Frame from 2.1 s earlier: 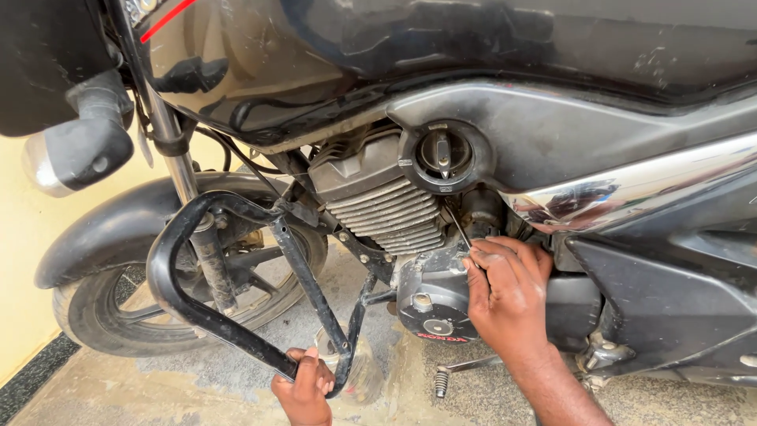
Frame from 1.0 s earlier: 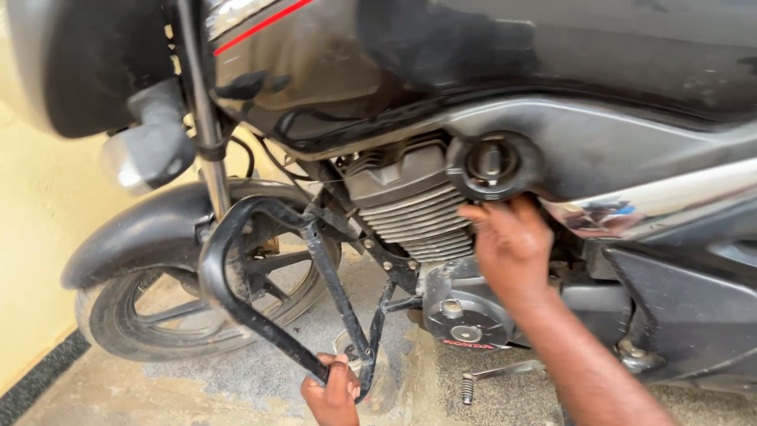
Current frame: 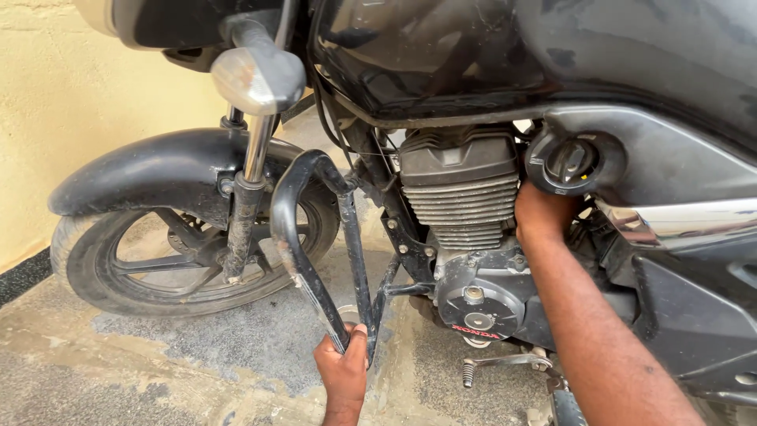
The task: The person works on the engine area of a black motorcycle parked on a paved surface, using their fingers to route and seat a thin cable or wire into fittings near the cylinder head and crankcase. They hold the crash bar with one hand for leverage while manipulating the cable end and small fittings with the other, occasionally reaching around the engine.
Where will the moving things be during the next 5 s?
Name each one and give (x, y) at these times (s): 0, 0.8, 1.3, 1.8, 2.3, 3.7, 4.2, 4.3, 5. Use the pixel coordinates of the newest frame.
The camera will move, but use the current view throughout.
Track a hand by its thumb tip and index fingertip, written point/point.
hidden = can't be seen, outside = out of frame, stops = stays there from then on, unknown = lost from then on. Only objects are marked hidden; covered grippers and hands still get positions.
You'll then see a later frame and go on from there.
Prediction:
thin metal Allen key: hidden (550, 210) (546, 224) (547, 220) (534, 228) (524, 236) (531, 229) stops
right hand: (535, 167)/(544, 157) (553, 215)/(562, 213) (551, 237)/(562, 234) (550, 233)/(561, 233) (534, 249)/(543, 248) (521, 264)/(528, 247) (539, 252)/(542, 246) (539, 253)/(541, 248) (525, 240)/(535, 230)

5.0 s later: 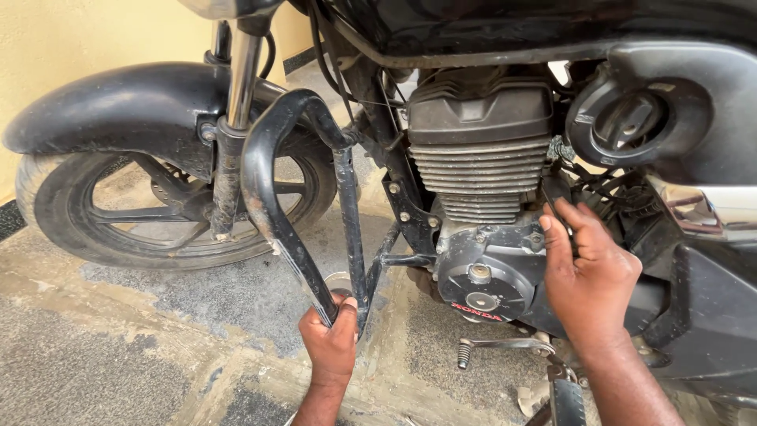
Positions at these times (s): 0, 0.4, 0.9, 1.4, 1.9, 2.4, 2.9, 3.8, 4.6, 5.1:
thin metal Allen key: (551, 207) (549, 202) (566, 197) (561, 190) (558, 189) (561, 190) (550, 185) hidden hidden hidden
right hand: (547, 218)/(560, 207) (544, 216)/(556, 197) (563, 214)/(574, 192) (548, 226)/(565, 200) (554, 229)/(566, 201) (562, 221)/(565, 194) (557, 217)/(558, 185) (543, 204)/(549, 183) (530, 188)/(540, 199) (597, 186)/(597, 182)

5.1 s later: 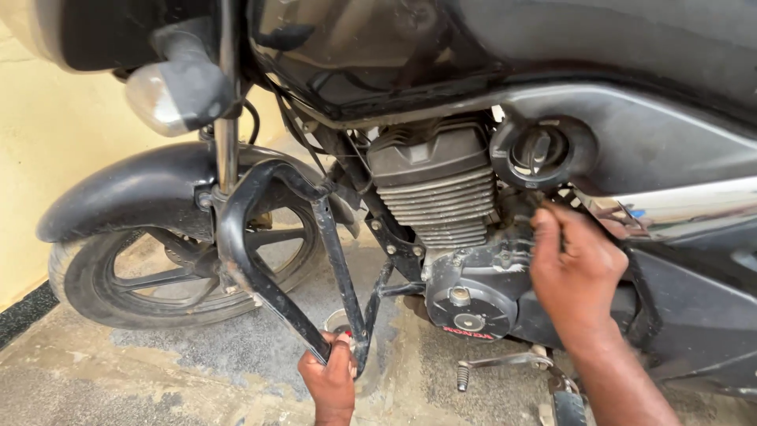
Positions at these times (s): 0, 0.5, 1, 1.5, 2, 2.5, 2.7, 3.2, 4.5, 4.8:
right hand: (540, 211)/(541, 207) (518, 244)/(521, 222) (508, 240)/(512, 216) (511, 237)/(511, 211) (537, 232)/(529, 210) (523, 214)/(516, 188) (517, 217)/(512, 191) (527, 221)/(513, 199) (503, 237)/(507, 234) (528, 230)/(514, 203)

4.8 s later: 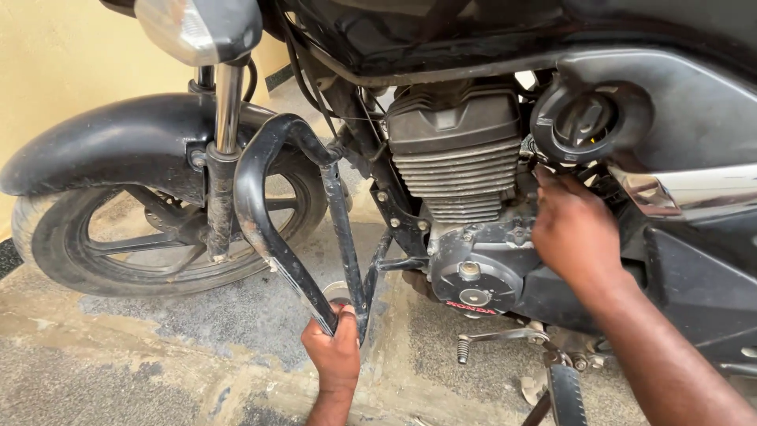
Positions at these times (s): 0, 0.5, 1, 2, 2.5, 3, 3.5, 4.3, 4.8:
right hand: (547, 202)/(533, 174) (524, 194)/(520, 170) (523, 190)/(515, 169) (534, 197)/(517, 168) (517, 193)/(516, 172) (518, 187)/(518, 173) (514, 189)/(513, 171) (517, 188)/(520, 185) (513, 191)/(511, 171)

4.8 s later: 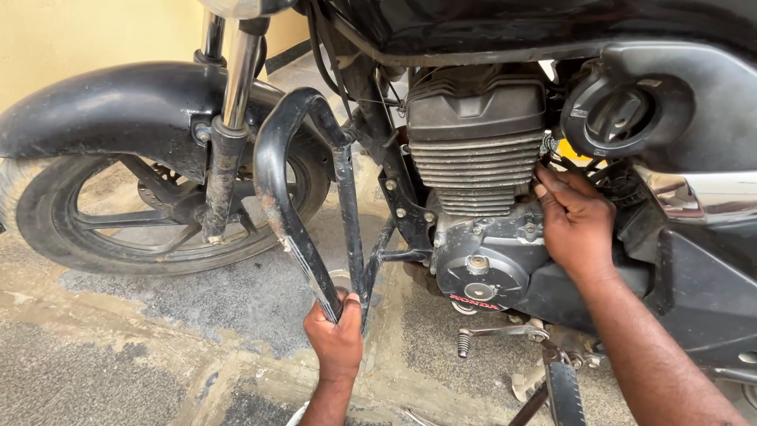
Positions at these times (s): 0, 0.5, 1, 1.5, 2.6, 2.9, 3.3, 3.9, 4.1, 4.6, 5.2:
right hand: (539, 187)/(539, 166) (538, 187)/(539, 169) (538, 192)/(529, 181) (546, 189)/(544, 170) (538, 191)/(535, 172) (542, 195)/(529, 171) (529, 196)/(521, 181) (537, 198)/(539, 178) (537, 202)/(537, 180) (529, 207)/(531, 179) (521, 197)/(524, 201)

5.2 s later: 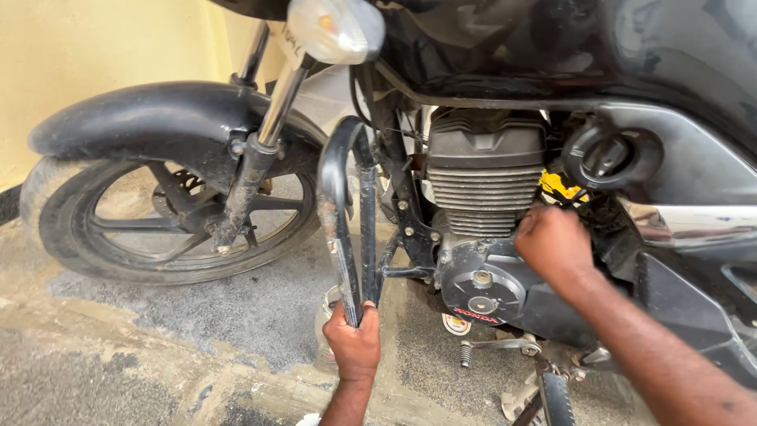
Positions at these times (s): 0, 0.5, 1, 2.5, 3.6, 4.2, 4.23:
right hand: (530, 217)/(532, 221) (558, 211)/(557, 198) (550, 216)/(551, 200) (559, 216)/(554, 202) (539, 205)/(542, 213) stops

